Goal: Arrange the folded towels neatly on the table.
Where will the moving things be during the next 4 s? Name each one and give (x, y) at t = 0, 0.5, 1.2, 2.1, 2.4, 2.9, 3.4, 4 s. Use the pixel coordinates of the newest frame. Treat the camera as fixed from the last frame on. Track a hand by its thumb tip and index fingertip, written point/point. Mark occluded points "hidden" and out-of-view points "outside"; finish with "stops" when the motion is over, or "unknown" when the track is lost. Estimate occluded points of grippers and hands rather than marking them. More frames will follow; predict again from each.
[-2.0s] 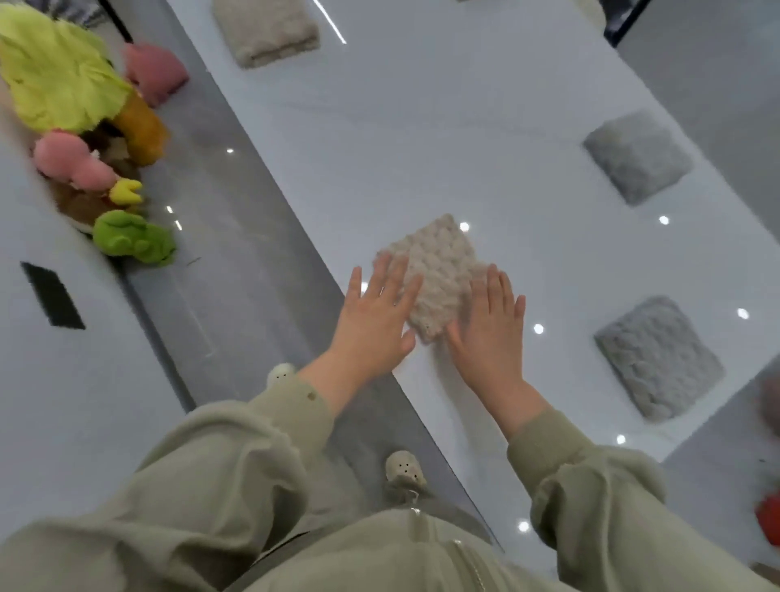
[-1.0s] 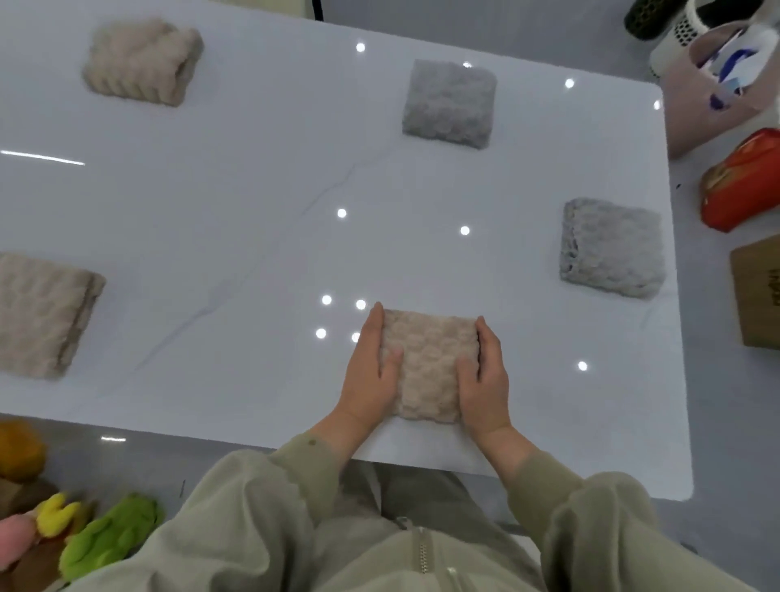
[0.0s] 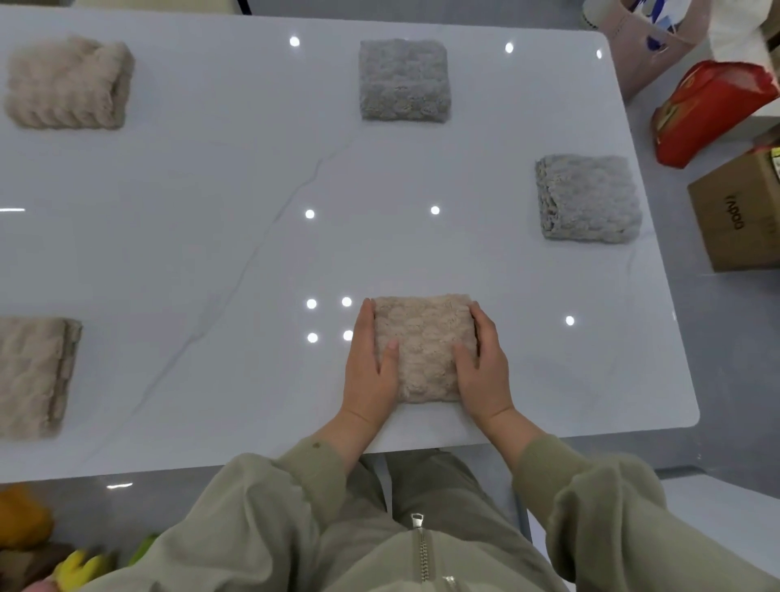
left hand: (392, 336)/(371, 301) (369, 349)/(341, 323) (417, 380)/(367, 399) (383, 410)/(325, 399) (288, 480)/(216, 462) (95, 520)/(27, 478) outside outside
right hand: (455, 337)/(470, 302) (466, 306)/(459, 276) (403, 307)/(372, 294) (380, 345)/(349, 314) (295, 446)/(272, 396) (137, 467)/(137, 406) (57, 377)/(83, 322) (50, 363)/(86, 334)

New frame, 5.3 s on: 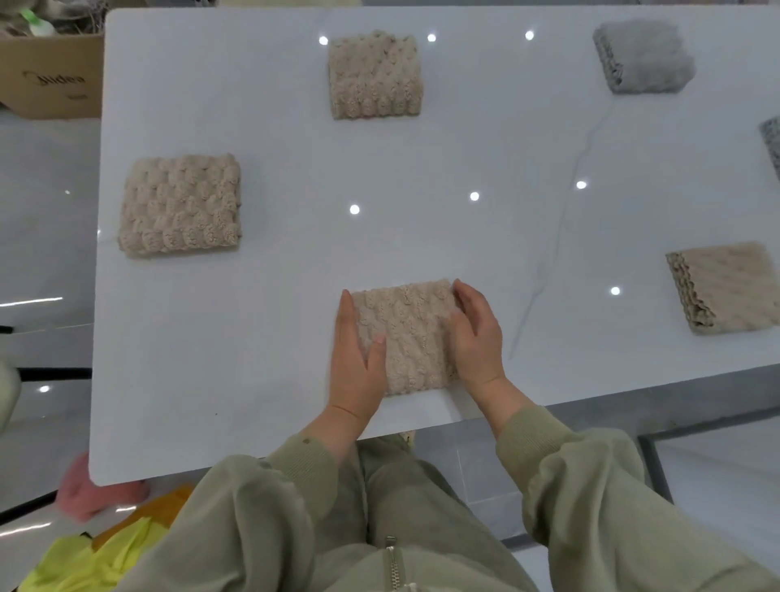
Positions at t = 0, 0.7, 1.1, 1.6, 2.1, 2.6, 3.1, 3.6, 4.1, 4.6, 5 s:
folded beige towel: (407, 337) (403, 336) (409, 344) (419, 354) (427, 360) stops
left hand: (380, 326)/(348, 290) (399, 269)/(419, 261) (429, 286)/(449, 280) (438, 304)/(460, 292) (452, 304)/(472, 296) (447, 319)/(478, 295) (390, 373)/(444, 348) (252, 383)/(305, 355) (175, 309)/(224, 276) (181, 162)/(230, 137) (188, 139)/(230, 133)
right hand: (451, 308)/(450, 283) (429, 402)/(461, 401) (429, 370)/(466, 380) (442, 379)/(475, 391) (463, 389)/(493, 397) (460, 399)/(491, 413) (410, 423)/(467, 452) (286, 421)/(351, 445) (205, 364)/(262, 391) (180, 214)/(223, 230) (188, 238)/(224, 261)

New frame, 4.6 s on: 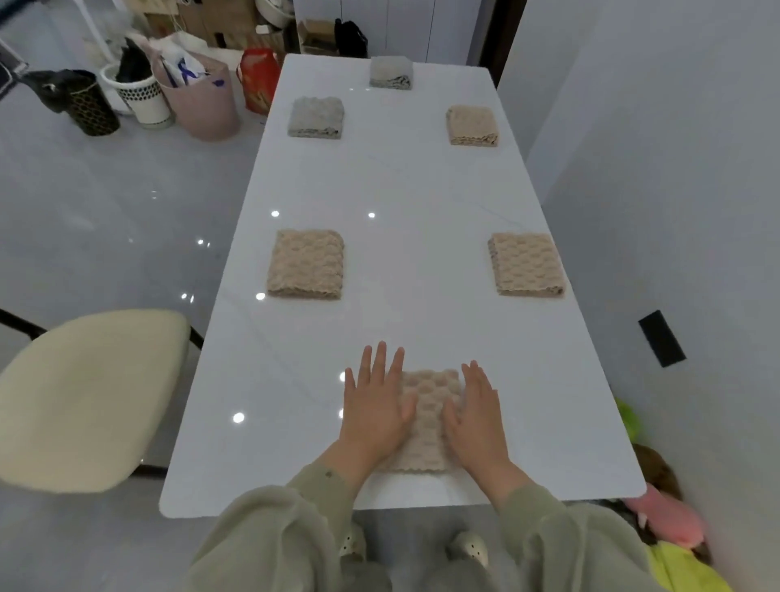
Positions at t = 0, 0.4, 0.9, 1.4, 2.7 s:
left hand: (410, 388)/(395, 344) (380, 390)/(366, 364) (395, 398)/(377, 372) (385, 388)/(373, 358) (443, 376)/(461, 362)
right hand: (450, 397)/(465, 362) (461, 402)/(477, 377) (439, 397)/(447, 369) (465, 402)/(475, 380) (447, 444)/(484, 459)

